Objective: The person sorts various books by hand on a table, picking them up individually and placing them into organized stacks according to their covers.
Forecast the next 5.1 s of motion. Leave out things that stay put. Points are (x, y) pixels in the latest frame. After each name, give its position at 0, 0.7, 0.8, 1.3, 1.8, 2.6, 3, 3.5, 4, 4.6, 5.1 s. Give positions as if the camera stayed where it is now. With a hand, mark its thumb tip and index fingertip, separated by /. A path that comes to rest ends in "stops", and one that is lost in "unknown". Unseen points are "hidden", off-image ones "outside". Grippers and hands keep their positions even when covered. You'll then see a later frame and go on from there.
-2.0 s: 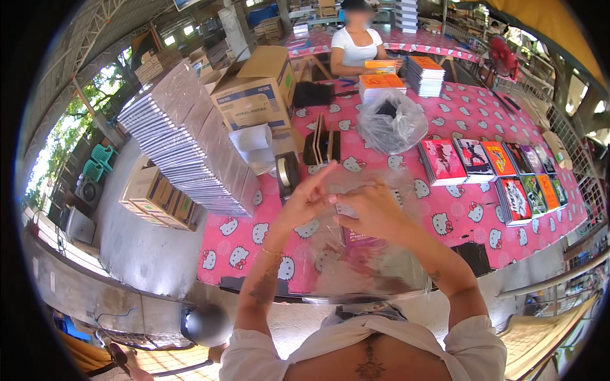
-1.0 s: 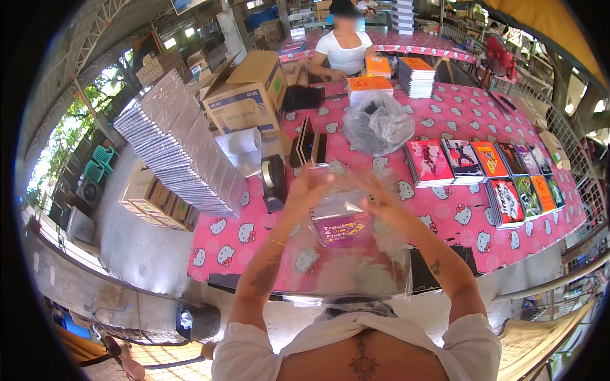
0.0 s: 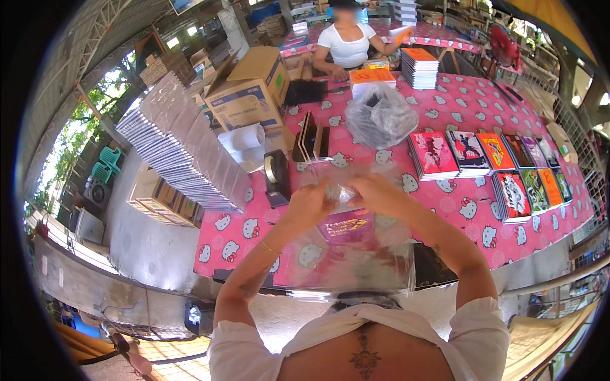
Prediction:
plastic-wrapped purple notebook bundle: (345, 217) (347, 217) (348, 216) (343, 217) (343, 217) (359, 206) (355, 210) (336, 226) (337, 226) (345, 221) (350, 223)
left hand: (334, 206)/(331, 186) (276, 189)/(277, 192) (272, 191)/(273, 192) (309, 172)/(304, 170) (332, 213)/(333, 208) (347, 209)/(337, 186) (325, 217)/(311, 192) (272, 190)/(274, 191) (272, 195)/(270, 193) (314, 187)/(318, 185) (356, 197)/(356, 194)
right hand: (352, 202)/(352, 189) (351, 194)/(352, 186) (353, 195)/(354, 187) (350, 191)/(350, 183) (349, 193)/(349, 183) (337, 246)/(321, 241) (367, 222)/(372, 197) (335, 209)/(335, 195) (314, 218)/(320, 199) (387, 200)/(400, 177) (368, 239)/(353, 213)

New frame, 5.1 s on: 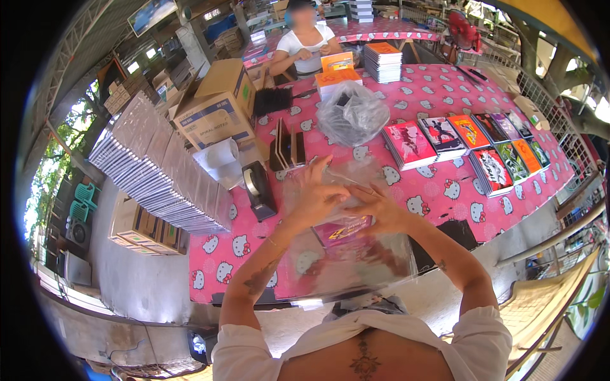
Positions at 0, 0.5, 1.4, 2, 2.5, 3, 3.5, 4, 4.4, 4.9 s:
plastic-wrapped purple notebook bundle: (342, 223) (350, 221) (344, 226) (339, 218) (338, 218) (338, 217) (336, 220) (284, 250) (204, 252) (220, 255)
left hand: (343, 196)/(343, 193) (342, 201)/(337, 191) (326, 225)/(323, 207) (330, 187)/(327, 185) (256, 204)/(257, 204) (296, 184)/(293, 183) (316, 196)/(321, 190) (274, 256)/(263, 246) (196, 257)/(197, 262) (304, 205)/(292, 194)
right hand: (362, 236)/(343, 213) (335, 186)/(332, 178) (346, 214)/(342, 203) (342, 197)/(336, 184) (343, 195)/(340, 183) (344, 194)/(340, 181) (344, 201)/(344, 172) (324, 214)/(324, 194) (379, 225)/(377, 217) (425, 228)/(434, 214)

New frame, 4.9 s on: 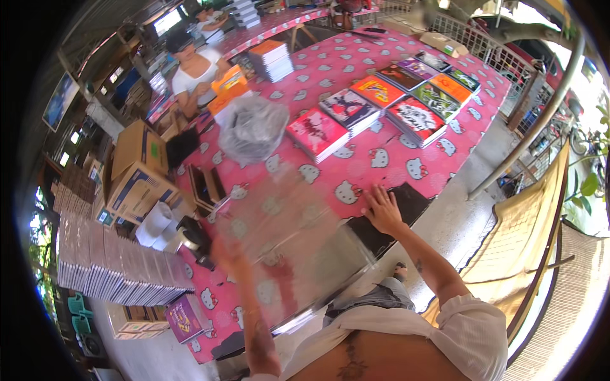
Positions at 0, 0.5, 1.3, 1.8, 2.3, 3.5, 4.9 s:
orange gymnastics notebook: (451, 88) (451, 88) (451, 88) (459, 84) (391, 139) (406, 153) hidden
blue badminton notebook: (464, 78) (464, 78) (464, 78) (455, 77) (431, 83) hidden hidden
red baseball notebook: (417, 118) (417, 118) (417, 118) (417, 118) (417, 118) (377, 111) hidden
green soccer notebook: (437, 100) (437, 100) (437, 100) (437, 100) (437, 100) (410, 101) hidden
pink sports notebook: (317, 131) (317, 131) (317, 131) (317, 131) (317, 131) (317, 131) (387, 170)
left hand: (235, 243)/(219, 238) (480, 240)/(481, 236) (465, 106)/(456, 89) (463, 92)/(460, 87) (406, 147)/(396, 143) (367, 149)/(334, 137) (399, 191)/(391, 173)
right hand: (364, 210)/(367, 191) (480, 193)/(473, 191) (492, 90)/(474, 87) (453, 89)/(452, 80) (441, 89)/(435, 85) (428, 110)/(419, 96) (383, 120)/(373, 114)

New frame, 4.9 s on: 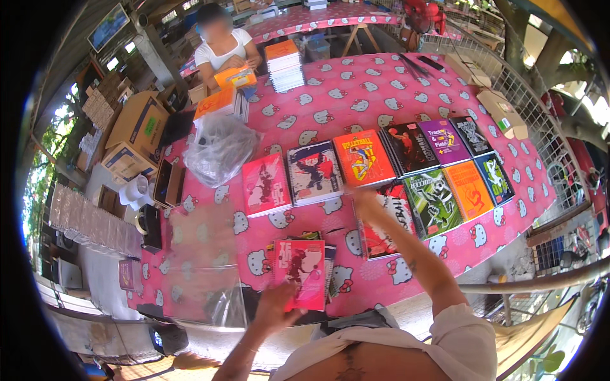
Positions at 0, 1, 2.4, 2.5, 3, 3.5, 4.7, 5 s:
orange volleyball notebook: (363, 158) (289, 276) (312, 262) (312, 262) hidden hidden hidden hidden
black and red sports notebook: (410, 147) (318, 273) hidden hidden hidden hidden hidden hidden
purple track and field notebook: (444, 141) (444, 141) (432, 130) (426, 132) (204, 278) (306, 288) hidden hidden
black notebook with white lettering: (472, 135) (472, 135) (471, 127) (476, 126) (297, 268) hidden hidden hidden
red baseball notebook: (386, 219) (386, 219) (386, 219) (386, 219) (386, 219) (386, 219) (386, 219) (398, 225)
left hand: (297, 300)/(296, 282) (272, 280)/(260, 262) (417, 141)/(407, 135) (404, 150)/(395, 140) (220, 274)/(229, 262) (434, 236)/(432, 213) (351, 252)/(347, 238) (378, 248)/(382, 227)
right hand: (353, 201)/(346, 189) (325, 271)/(322, 255) (470, 135)/(468, 128) (485, 135)/(482, 129) (324, 267)/(309, 261) (466, 186)/(473, 175) (394, 237)/(397, 207) (439, 229)/(438, 214)

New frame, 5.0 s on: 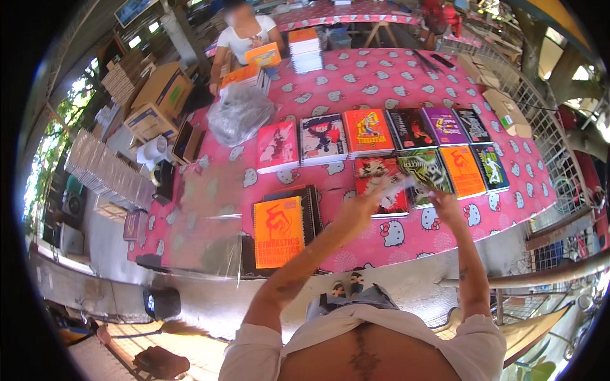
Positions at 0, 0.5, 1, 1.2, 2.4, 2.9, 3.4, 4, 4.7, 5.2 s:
red baseball notebook: (386, 187) (261, 240) (295, 235) (300, 239) hidden hidden hidden hidden hidden hidden
green soccer notebook: (426, 175) (291, 214) (311, 203) (301, 200) hidden hidden hidden hidden hidden hidden
orange volleyball notebook: (368, 130) (368, 130) (368, 130) (368, 130) (368, 130) (318, 114) (266, 231) (283, 219) (280, 222) (266, 234)
black and red sports notebook: (411, 128) (411, 128) (411, 128) (411, 128) (411, 128) (397, 121) (304, 228) (312, 222) (306, 223) hidden
purple track and field notebook: (444, 125) (444, 125) (444, 125) (444, 125) (444, 125) (444, 125) (444, 125) (444, 125) (444, 125) (417, 130)
left hand: (365, 202)/(368, 181) (269, 201)/(267, 197) (272, 224)/(262, 212) (271, 228)/(264, 219) (321, 154)/(314, 145) (302, 122)/(299, 115) (280, 194)/(279, 175) (317, 264)/(314, 258) (261, 219)/(253, 204) (409, 141)/(409, 118)
right hand: (427, 198)/(426, 185) (302, 247)/(298, 232) (310, 205)/(319, 194) (313, 208)/(323, 198) (409, 137)/(416, 130) (418, 123)/(421, 109) (311, 225)/(318, 205) (263, 190)/(281, 182) (302, 188)/(319, 165) (415, 147)/(417, 140)

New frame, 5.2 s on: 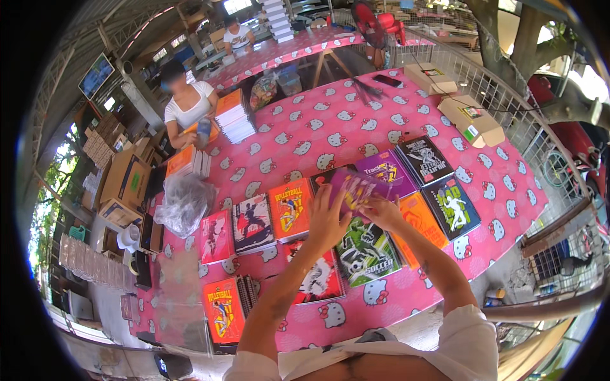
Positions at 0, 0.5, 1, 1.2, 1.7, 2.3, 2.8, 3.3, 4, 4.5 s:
purple track and field notebook: (360, 190) (353, 188) (145, 301) (225, 310) (221, 323) (221, 323) hidden hidden hidden hidden
black notebook with white lettering: (424, 159) (430, 146) (226, 294) (254, 304) hidden hidden hidden hidden hidden hidden
orange gymnastics notebook: (419, 227) (419, 227) (419, 227) (419, 227) (409, 225) (155, 314) (208, 327) (208, 327) (208, 327) hidden
blue badminton notebook: (452, 207) (452, 207) (452, 207) (452, 207) (453, 204) (287, 251) (229, 321) (229, 321) (229, 321) hidden
red baseball notebook: (315, 271) (315, 271) (315, 271) (315, 271) (315, 271) (315, 271) (315, 271) (257, 288) (133, 281) (236, 311)
green soccer notebook: (367, 250) (367, 250) (367, 250) (367, 250) (367, 250) (367, 250) (373, 243) (318, 220) (262, 283) (275, 295)
left hand: (345, 213)/(339, 188) (342, 191)/(339, 182) (147, 302)/(144, 289) (220, 310)/(204, 297) (420, 263)/(425, 246) (160, 354)/(150, 344) (299, 327)/(277, 303) (226, 300)/(226, 294) (141, 329)/(140, 321) (198, 265)/(193, 255)
right hand: (362, 210)/(367, 197) (441, 149)/(446, 139) (248, 313)/(240, 276) (258, 312)/(255, 287) (433, 215)/(443, 203) (308, 265)/(310, 253) (354, 246)/(369, 232) (353, 231)/(353, 212) (276, 307)/(265, 301) (261, 243)/(251, 235)

